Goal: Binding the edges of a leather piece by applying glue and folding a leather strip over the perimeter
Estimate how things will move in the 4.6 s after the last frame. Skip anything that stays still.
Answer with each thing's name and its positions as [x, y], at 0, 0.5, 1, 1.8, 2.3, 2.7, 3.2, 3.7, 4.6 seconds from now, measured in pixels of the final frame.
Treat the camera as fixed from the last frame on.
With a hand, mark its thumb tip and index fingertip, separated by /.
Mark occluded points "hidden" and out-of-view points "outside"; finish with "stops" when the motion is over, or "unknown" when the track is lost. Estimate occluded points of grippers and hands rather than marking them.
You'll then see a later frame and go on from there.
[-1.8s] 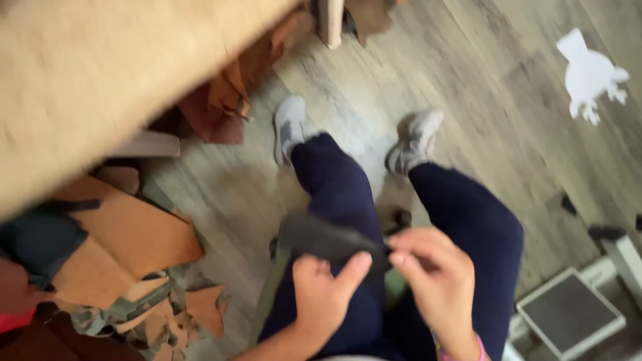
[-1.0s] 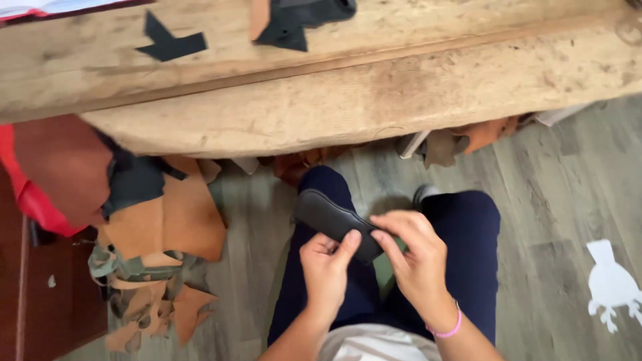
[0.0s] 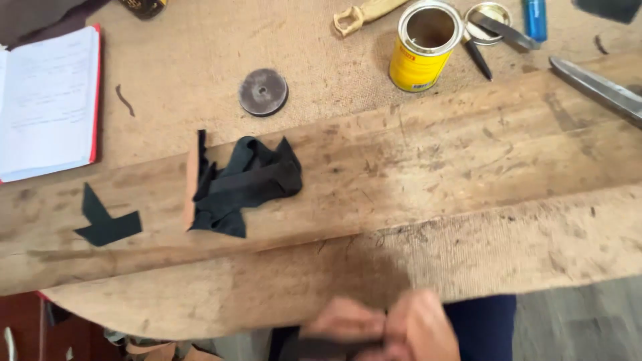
black leather piece with folded edge: [331, 349] [322, 232] [325, 230] [348, 241] [339, 237] [351, 226] [375, 225] [388, 238] [372, 253]
left hand: [386, 328]/[370, 331] [353, 224]/[342, 229] [354, 224]/[347, 235] [381, 234]/[371, 238] [372, 230]/[365, 230] [380, 228]/[376, 230] [371, 236]/[362, 250] [385, 243]/[377, 247] [377, 225]/[381, 219]
right hand: [375, 336]/[398, 338] [369, 242]/[382, 262] [368, 251]/[382, 273] [408, 217]/[407, 215] [399, 222]/[398, 223] [403, 236]/[411, 260] [412, 252]/[412, 251] [401, 235]/[404, 233] [382, 247]/[386, 245]

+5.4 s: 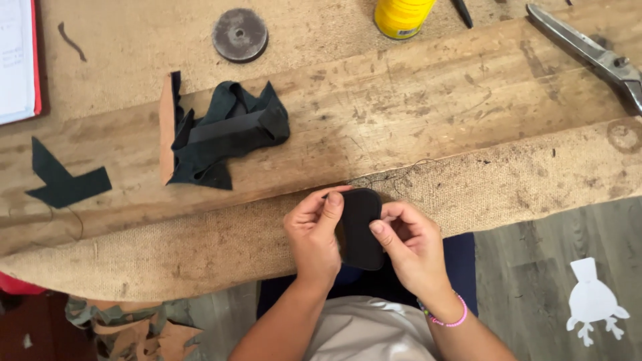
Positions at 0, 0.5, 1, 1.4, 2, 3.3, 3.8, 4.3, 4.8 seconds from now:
black leather piece with folded edge: [360, 228] [376, 200] [362, 146] [361, 143] [366, 150] [370, 141] [372, 156] [355, 206] [357, 208]
left hand: [340, 193]/[351, 188] [334, 201]/[328, 182] [348, 212]/[337, 186] [361, 200]/[340, 166] [350, 190]/[316, 146] [366, 185]/[360, 157] [344, 181]/[350, 176] [363, 220]/[365, 229] [357, 211]/[345, 189]
right hand: [374, 223]/[378, 222] [408, 200]/[415, 199] [405, 188]/[402, 171] [384, 180]/[380, 156] [391, 177]/[411, 126] [381, 182]/[378, 157] [404, 189]/[408, 162] [417, 201]/[428, 178] [397, 210]/[374, 200]

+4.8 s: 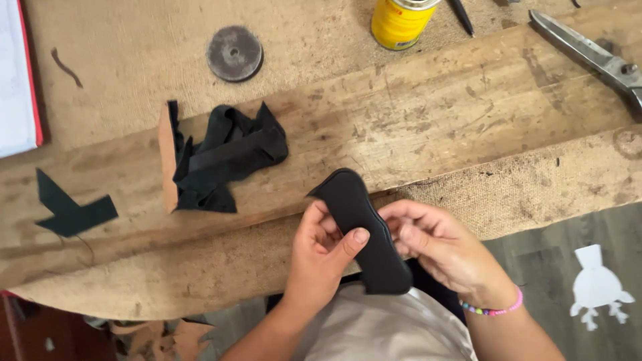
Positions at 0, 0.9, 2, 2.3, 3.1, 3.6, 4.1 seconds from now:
black leather piece with folded edge: [363, 229] [375, 254] [378, 255] [354, 234] [365, 220] [351, 218] [367, 220]
left hand: [363, 233]/[350, 209] [390, 277]/[389, 257] [394, 265]/[381, 255] [377, 236]/[369, 228] [372, 231]/[355, 229] [357, 221]/[344, 225] [377, 229]/[362, 235]
right hand: [402, 232]/[379, 219] [399, 275]/[388, 268] [401, 262]/[403, 258] [394, 237]/[399, 226] [394, 225]/[386, 224] [390, 236]/[393, 231] [383, 223]/[389, 210]

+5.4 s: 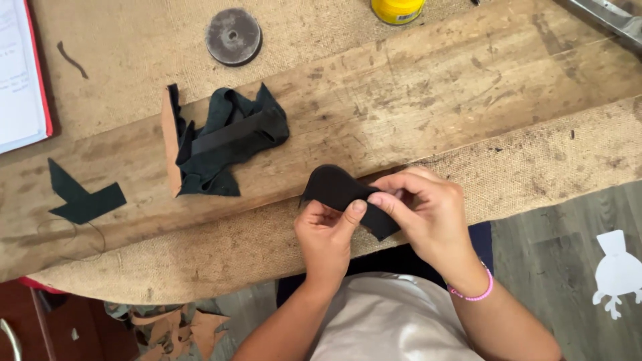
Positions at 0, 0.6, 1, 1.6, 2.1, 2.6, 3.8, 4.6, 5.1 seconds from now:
black leather piece with folded edge: [351, 198] [362, 205] [379, 228] [375, 233] [395, 186] [416, 178] [58, 142] [129, 145] [126, 162]
dark green T-shaped leather scrap: [82, 201] [82, 201] [82, 201] [82, 201] [82, 201] [82, 201] [82, 201] [82, 201] [68, 221]
left hand: [361, 204]/[350, 211] [362, 194]/[349, 211] [380, 218]/[351, 228] [379, 226]/[366, 233] [373, 199]/[373, 194] [396, 205]/[392, 192] [12, 149]/[24, 148] [96, 142]/[97, 133] [85, 220]/[69, 206]
right hand: [370, 197]/[374, 190] [387, 190]/[380, 193] [392, 203]/[408, 230] [402, 202]/[413, 231] [445, 172]/[441, 196] [400, 215]/[417, 252] [418, 184]/[412, 176] [421, 183]/[417, 178] unknown

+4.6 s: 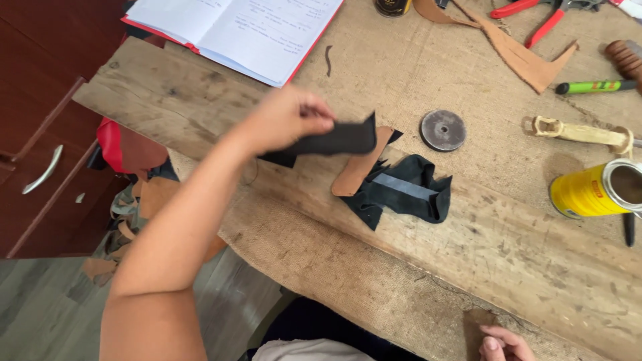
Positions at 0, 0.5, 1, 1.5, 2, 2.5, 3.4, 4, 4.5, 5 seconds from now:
black leather piece with folded edge: [331, 139] [313, 145] [314, 141] [305, 130] stops
dark green T-shaped leather scrap: [280, 159] [247, 149] [211, 130] stops
tan leather piece with black backing: [406, 191] [406, 191] [406, 191] [406, 191] [446, 234] [477, 310] [442, 273] [464, 270] stops
flat metal glue spatula: outside outside outside outside outside outside outside outside [526, 206] outside
round metal glue can lid: outside outside outside outside outside outside outside outside [529, 193] [521, 183]
left hand: [330, 127]/[334, 122] [254, 157]/[254, 139] [305, 157]/[306, 137] [296, 159]/[317, 135] [453, 243]/[447, 237] [470, 305]/[498, 297] [449, 248]/[433, 221] [466, 245]/[467, 233] [491, 235]/[481, 190] [503, 187]/[509, 170]

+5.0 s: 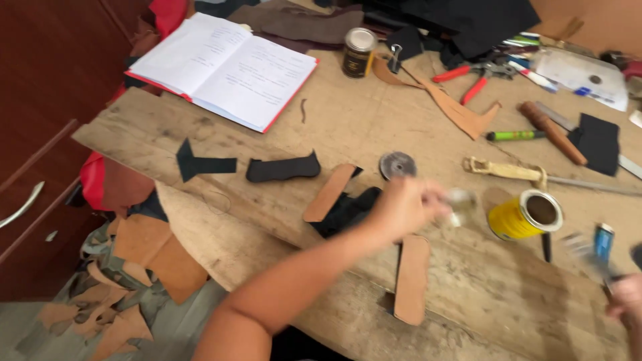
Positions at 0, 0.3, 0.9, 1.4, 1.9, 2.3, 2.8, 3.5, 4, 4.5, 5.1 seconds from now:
tan leather piece with black backing: [411, 279] [411, 279] [424, 285] [435, 288] [432, 282] [430, 283] [432, 284] [431, 284] [430, 283] [430, 282] [435, 287]
flat metal glue spatula: [594, 263] [622, 241] [566, 204] [637, 215] outside outside [539, 231] [586, 265] [493, 268] [492, 274] [504, 290]
round metal glue can lid: [458, 208] [438, 185] [434, 181] stops
left hand: [447, 212]/[450, 198] [454, 181]/[432, 175] [418, 281]/[426, 244] [441, 276]/[444, 260] [436, 276]/[426, 273] [438, 283]/[421, 280] [438, 286]/[436, 280] [438, 284]/[438, 274] [442, 282]/[435, 275] stops
right hand: [606, 306]/[615, 299] outside [589, 200]/[594, 197] outside outside outside [580, 226]/[568, 223] [623, 266]/[620, 262] [524, 269]/[517, 260] [523, 275]/[515, 267] [534, 296]/[527, 288]

